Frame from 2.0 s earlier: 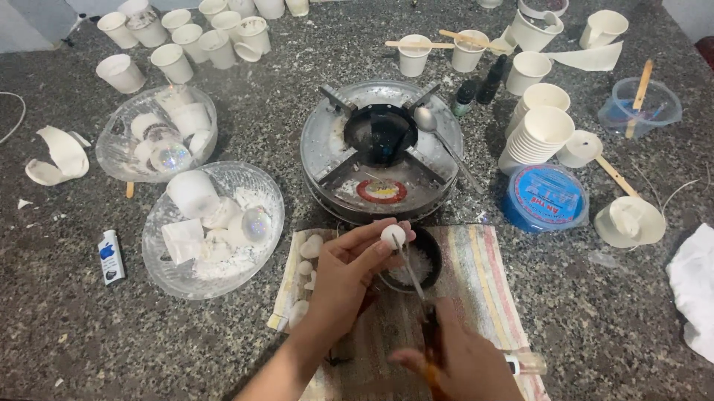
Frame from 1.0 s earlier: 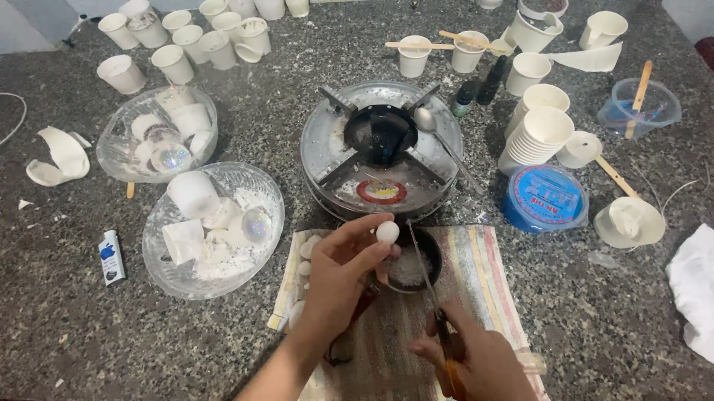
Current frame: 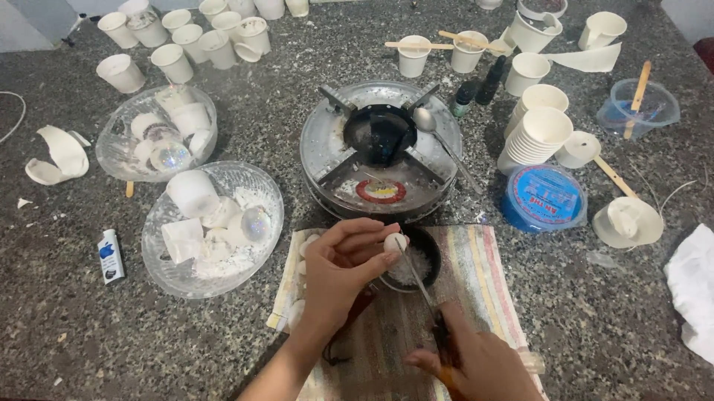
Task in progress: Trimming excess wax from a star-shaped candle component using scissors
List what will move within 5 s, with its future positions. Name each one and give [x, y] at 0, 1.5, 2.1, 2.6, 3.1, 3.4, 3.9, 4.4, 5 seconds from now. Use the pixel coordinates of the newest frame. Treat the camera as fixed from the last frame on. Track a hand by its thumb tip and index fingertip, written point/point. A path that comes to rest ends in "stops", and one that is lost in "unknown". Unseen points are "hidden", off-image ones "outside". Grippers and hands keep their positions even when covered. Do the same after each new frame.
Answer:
left hand: [393, 256]/[384, 231] [393, 253]/[379, 208] [395, 252]/[378, 213] [394, 258]/[365, 230] [393, 256]/[377, 237] [390, 250]/[377, 243] [395, 256]/[373, 213] [394, 254]/[375, 216] [398, 253]/[395, 231]
right hand: [408, 355]/[440, 323] [406, 352]/[437, 318] [409, 351]/[440, 327] [412, 353]/[441, 318] [418, 345]/[446, 336] [416, 348]/[439, 333] [404, 354]/[435, 331] [407, 353]/[433, 339] [405, 355]/[433, 329]

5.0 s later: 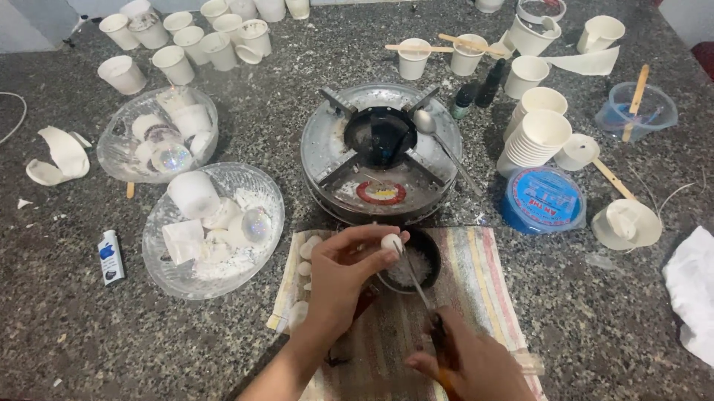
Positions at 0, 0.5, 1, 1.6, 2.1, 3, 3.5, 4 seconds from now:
orange-handled scissors: [435, 323] [443, 322] [443, 325] [445, 322] [445, 322] [468, 335] [528, 326] [526, 328]
small white wax ball: [390, 244] [394, 245] [394, 245] [398, 243] [387, 250] [397, 243] [332, 267] [337, 270]
left hand: [399, 254]/[396, 232] [397, 255]/[382, 204] [395, 258]/[373, 223] [398, 259]/[382, 231] [400, 261]/[390, 242] [406, 256]/[399, 232] [329, 285]/[334, 247] [328, 281]/[347, 234]
right hand: [405, 356]/[433, 331] [414, 350]/[444, 330] [413, 357]/[441, 337] [416, 349]/[445, 342] [416, 354]/[438, 336] [438, 356]/[450, 342] [496, 349]/[515, 334] [499, 350]/[515, 343]

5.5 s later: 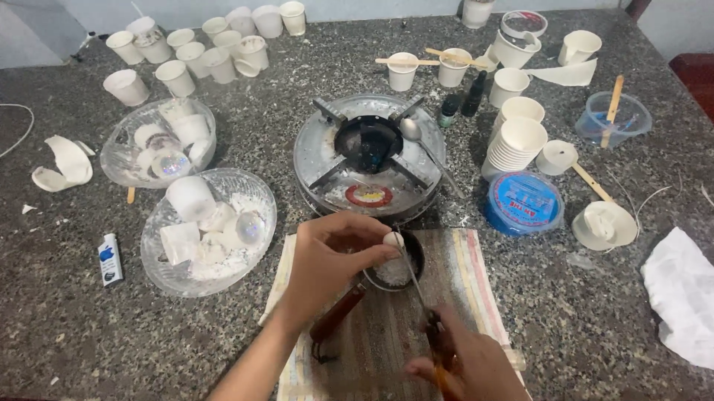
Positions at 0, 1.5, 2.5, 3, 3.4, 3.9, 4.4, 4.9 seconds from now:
right hand: [408, 365]/[431, 309] [410, 354]/[420, 345] [414, 361]/[429, 331] [421, 356]/[429, 351] [420, 357]/[432, 338] [415, 367]/[426, 345] [418, 351]/[435, 351] [408, 358]/[427, 338]

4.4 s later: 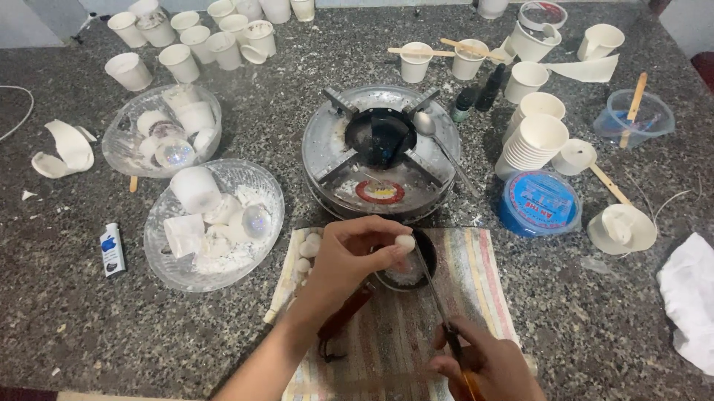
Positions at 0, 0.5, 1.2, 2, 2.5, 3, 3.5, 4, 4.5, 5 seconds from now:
right hand: [428, 353]/[445, 353] [418, 361]/[437, 339] [428, 363]/[437, 349] [432, 355]/[441, 342] [427, 358]/[439, 346] [435, 355]/[441, 354] [431, 359]/[434, 349] [430, 362]/[439, 350] [433, 364]/[432, 341] [428, 361]/[440, 350]

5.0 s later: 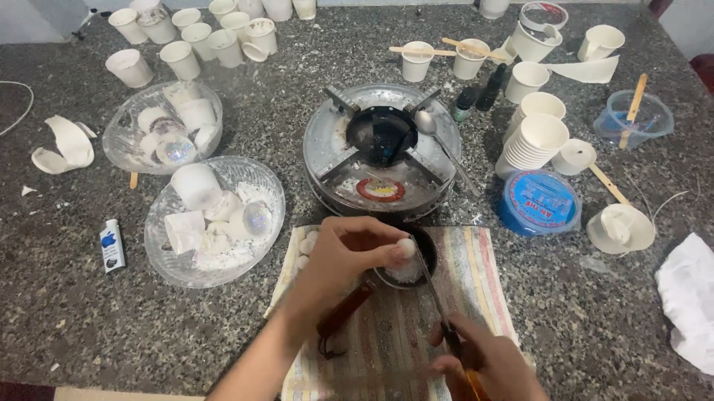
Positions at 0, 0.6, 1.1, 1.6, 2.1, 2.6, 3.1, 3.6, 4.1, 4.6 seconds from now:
orange-handled scissors: [448, 330] [460, 307] [485, 298] [488, 298] [480, 291] [494, 288] [482, 282] stops
small white wax ball: [406, 247] [339, 257] [363, 245] [387, 233] [410, 221] hidden hidden hidden hidden [333, 283]
left hand: [414, 248]/[413, 241] [340, 273]/[337, 258] [416, 255]/[416, 257] [426, 256]/[425, 257] [404, 222]/[412, 220] [330, 276]/[335, 280] [341, 288]/[333, 283] [338, 280]/[333, 274] [339, 270]/[337, 261] [359, 229]/[358, 195]
right hand: [427, 359]/[439, 348] [464, 342]/[462, 286] [491, 330]/[496, 276] [494, 329]/[494, 271] [488, 328]/[495, 266] [503, 316]/[512, 272] [492, 309]/[509, 276] [490, 301]/[503, 274] [488, 293]/[503, 269] [434, 273]/[448, 228]

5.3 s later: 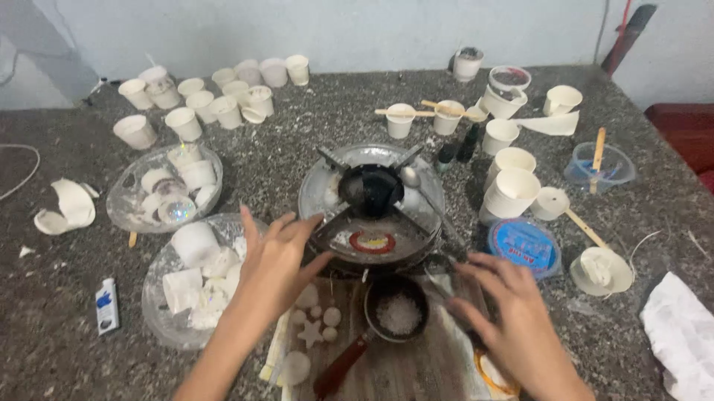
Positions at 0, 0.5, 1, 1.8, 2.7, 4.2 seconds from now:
left hand: [329, 257]/[318, 217] [320, 245]/[312, 227] [309, 276]/[304, 255] [366, 274]/[354, 272] [376, 268]/[358, 267] [341, 297]/[334, 293]
right hand: [453, 305]/[457, 268] [479, 330]/[483, 302] [484, 340]/[489, 313] [418, 228]/[443, 227] [409, 221]/[421, 223] [513, 354]/[511, 330]

